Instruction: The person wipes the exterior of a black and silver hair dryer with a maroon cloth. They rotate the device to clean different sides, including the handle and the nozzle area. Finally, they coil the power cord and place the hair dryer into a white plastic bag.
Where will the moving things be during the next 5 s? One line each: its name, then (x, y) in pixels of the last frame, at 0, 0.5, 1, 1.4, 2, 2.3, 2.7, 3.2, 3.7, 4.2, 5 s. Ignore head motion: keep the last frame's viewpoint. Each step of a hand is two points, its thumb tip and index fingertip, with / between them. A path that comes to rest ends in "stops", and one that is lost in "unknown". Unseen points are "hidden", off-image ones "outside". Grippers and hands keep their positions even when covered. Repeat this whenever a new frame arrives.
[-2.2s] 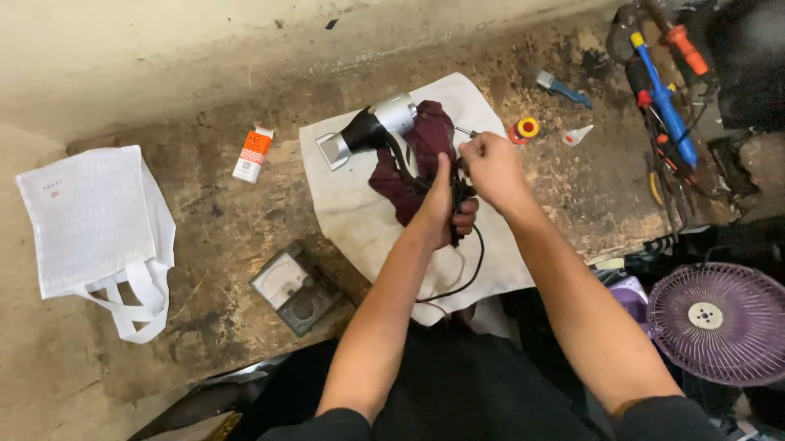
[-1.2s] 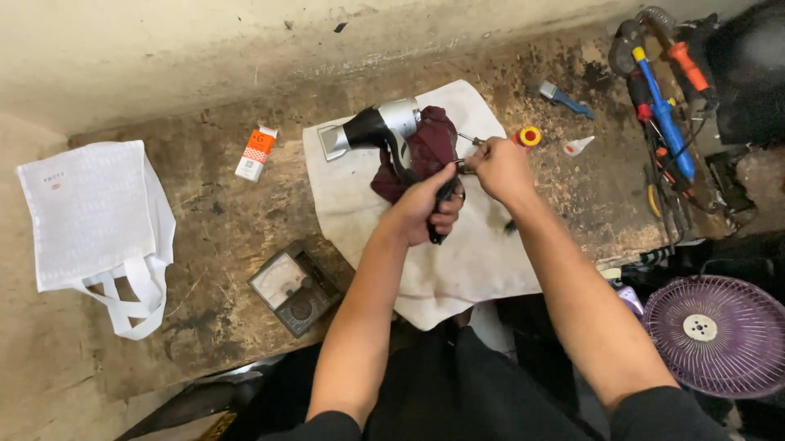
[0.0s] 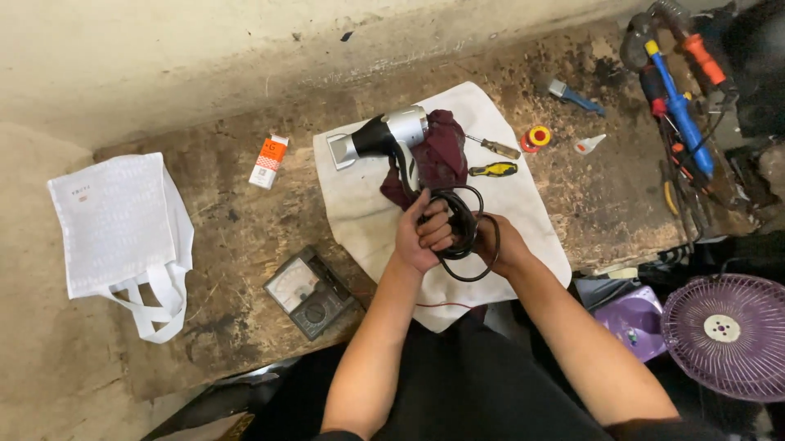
black and silver hair dryer: (386, 134) (386, 134) (386, 134) (386, 134) (386, 134) (386, 134) (386, 134) (386, 134) (386, 134) (386, 134) (376, 122)
black power cord: (459, 228) (463, 231) (461, 236) (470, 234) (478, 231) (472, 233) (469, 235) (477, 241) (467, 239) (455, 252) (425, 212)
left hand: (422, 187)/(423, 212) (435, 191)/(436, 222) (422, 207)/(443, 225) (432, 205)/(447, 228) (451, 209)/(456, 228) (433, 204)/(440, 230) (441, 200)/(444, 227) (456, 215)/(462, 234) (448, 212)/(457, 223) (428, 209)/(445, 243) (171, 260)/(134, 267)
right hand: (466, 217)/(461, 224) (453, 224)/(449, 231) (454, 222)/(452, 231) (497, 232)/(493, 212) (529, 201)/(521, 194) (559, 200)/(547, 195) (485, 232)/(486, 236) (478, 219)/(468, 215) (464, 244)/(461, 218) (445, 188)/(445, 198) (395, 160)/(381, 169)

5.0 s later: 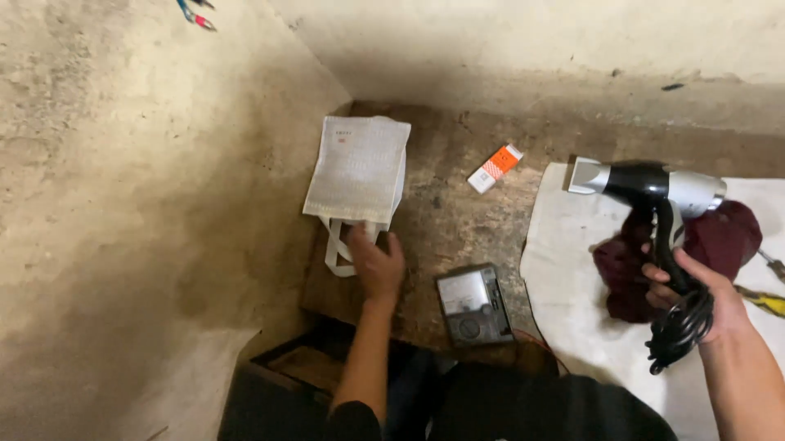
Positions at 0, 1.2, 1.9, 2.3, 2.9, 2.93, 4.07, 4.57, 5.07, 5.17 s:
black and silver hair dryer: (660, 192) (622, 264) (772, 198) (623, 232) hidden hidden hidden hidden hidden hidden
black power cord: (681, 328) outside outside outside (677, 418) (662, 406) (387, 220) hidden hidden hidden
white tote bag: (358, 174) (500, 277) (500, 241) (502, 257) (505, 273) (504, 271) (391, 216) (380, 167) (365, 186) (365, 194)
left hand: (402, 234)/(374, 226) (484, 243)/(481, 204) (478, 218)/(483, 182) (486, 210)/(491, 175) (622, 285)/(639, 228) (645, 307)/(665, 247) (269, 244)/(251, 215) (344, 188)/(324, 176) (311, 177)/(305, 170) (311, 195)/(305, 197)
right hand: (675, 254)/(645, 251) outside outside (719, 438)/(704, 432) (587, 329)/(602, 339) (576, 320)/(588, 329) (409, 201)/(432, 185) (366, 245)/(348, 206) unknown

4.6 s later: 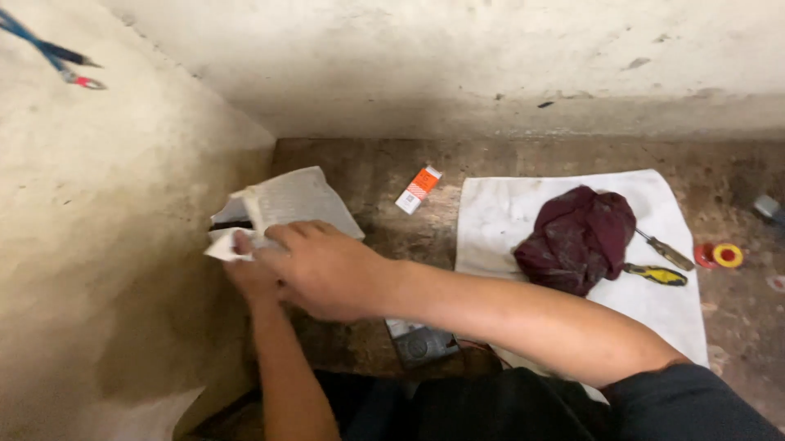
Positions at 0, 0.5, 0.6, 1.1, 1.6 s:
white tote bag: (292, 208) (292, 225) (294, 233) (311, 275) (311, 275)
maroon cloth: (577, 239) (577, 239) (577, 239) (570, 243) (573, 292)
dark analog multimeter: (422, 339) (422, 339) (422, 339) (422, 339) (377, 325)
left hand: (263, 233)/(242, 223) (231, 225)/(224, 220) (234, 243)/(227, 247) (342, 318)/(299, 325) (422, 321)/(391, 289)

